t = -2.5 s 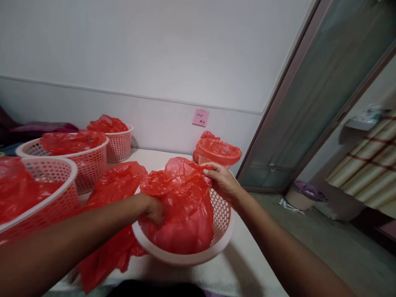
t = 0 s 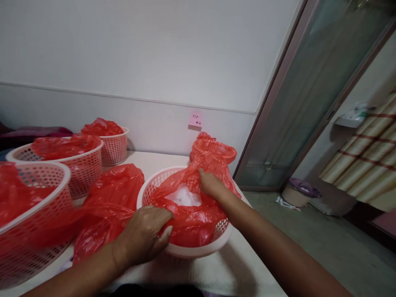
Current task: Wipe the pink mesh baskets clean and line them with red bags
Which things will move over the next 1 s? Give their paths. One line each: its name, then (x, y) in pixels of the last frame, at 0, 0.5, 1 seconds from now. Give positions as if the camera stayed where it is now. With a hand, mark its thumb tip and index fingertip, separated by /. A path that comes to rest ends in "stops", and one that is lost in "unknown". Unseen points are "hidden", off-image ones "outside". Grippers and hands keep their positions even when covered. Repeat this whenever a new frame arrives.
left hand: (167, 223)/(172, 223) (168, 223)/(171, 220) (158, 195)/(160, 187)
right hand: (202, 182)/(199, 173) (195, 216)/(195, 218) (189, 248)/(191, 237)

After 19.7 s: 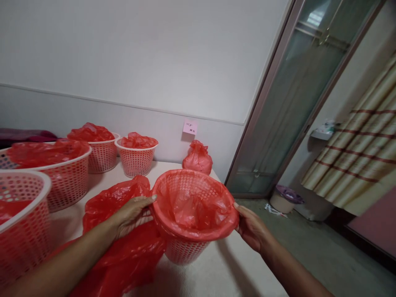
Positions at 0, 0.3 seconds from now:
left hand: (160, 197)/(159, 202) (159, 194)/(148, 201)

